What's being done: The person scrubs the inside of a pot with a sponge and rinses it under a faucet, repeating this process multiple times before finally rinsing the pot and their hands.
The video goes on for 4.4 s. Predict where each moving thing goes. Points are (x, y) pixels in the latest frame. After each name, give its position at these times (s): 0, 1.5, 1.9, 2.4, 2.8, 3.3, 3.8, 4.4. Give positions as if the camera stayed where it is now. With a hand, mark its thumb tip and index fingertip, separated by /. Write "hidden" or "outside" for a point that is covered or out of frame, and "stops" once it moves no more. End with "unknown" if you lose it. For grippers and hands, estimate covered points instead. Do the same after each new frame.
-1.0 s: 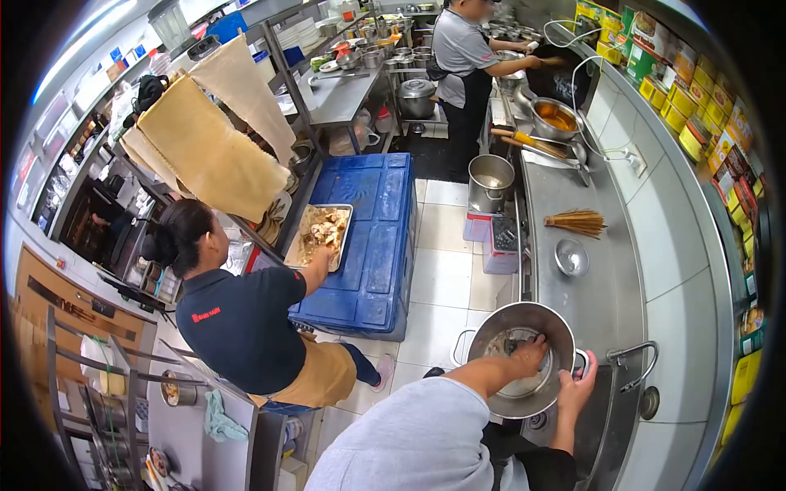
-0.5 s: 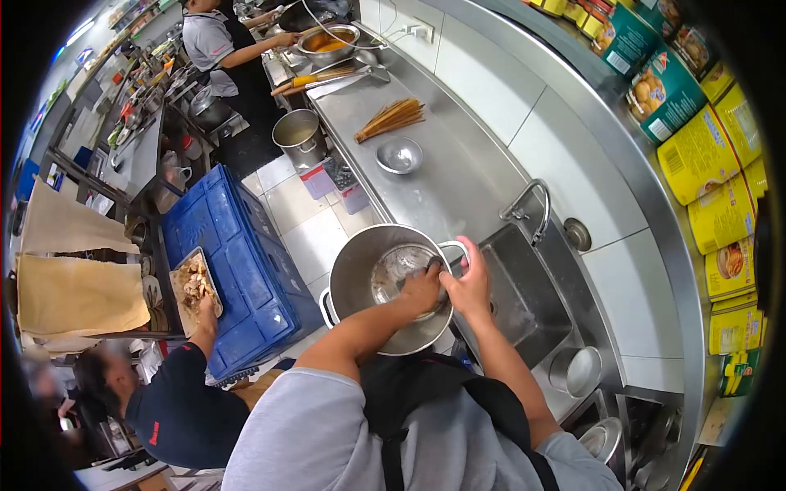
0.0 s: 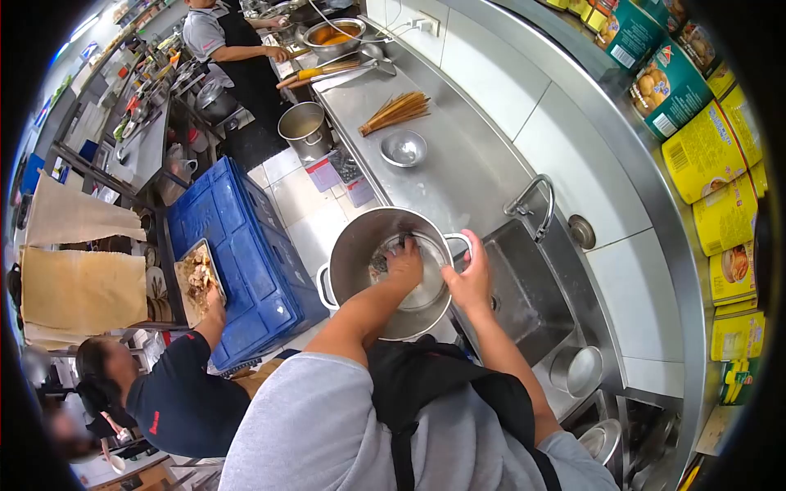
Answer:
large steel stockpot with two handles: (392, 273) (413, 260) (408, 262) (414, 258) (425, 258) (434, 243) (442, 219) (450, 196)
dark scouring sponge: (399, 247) (457, 256) (436, 246) (436, 241) hidden hidden hidden hidden
left hand: (418, 263)/(414, 242) (460, 272)/(461, 252) (441, 271)/(448, 249) (449, 268)/(449, 243) (415, 265)/(414, 245) (465, 306)/(457, 287) (444, 302)/(436, 286) (472, 220)/(470, 196)
right hand: (452, 267)/(468, 232) (467, 235)/(457, 213) (473, 244)/(466, 217) (484, 244)/(479, 220) (487, 245)/(482, 219) (485, 231)/(467, 207) (490, 210)/(477, 187) (509, 193)/(509, 182)

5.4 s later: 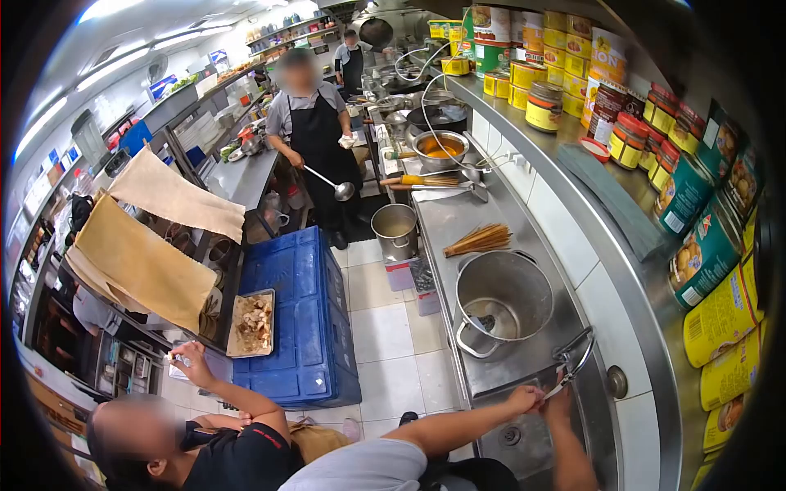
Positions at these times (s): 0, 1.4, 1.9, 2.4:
left hand: (546, 398)/(546, 401) (560, 377)/(561, 390) (554, 421)/(549, 409) (532, 414)/(536, 411)
right hand: (566, 381)/(559, 378) (571, 405)/(563, 389) (556, 403)/(545, 400) (561, 392)/(552, 393)

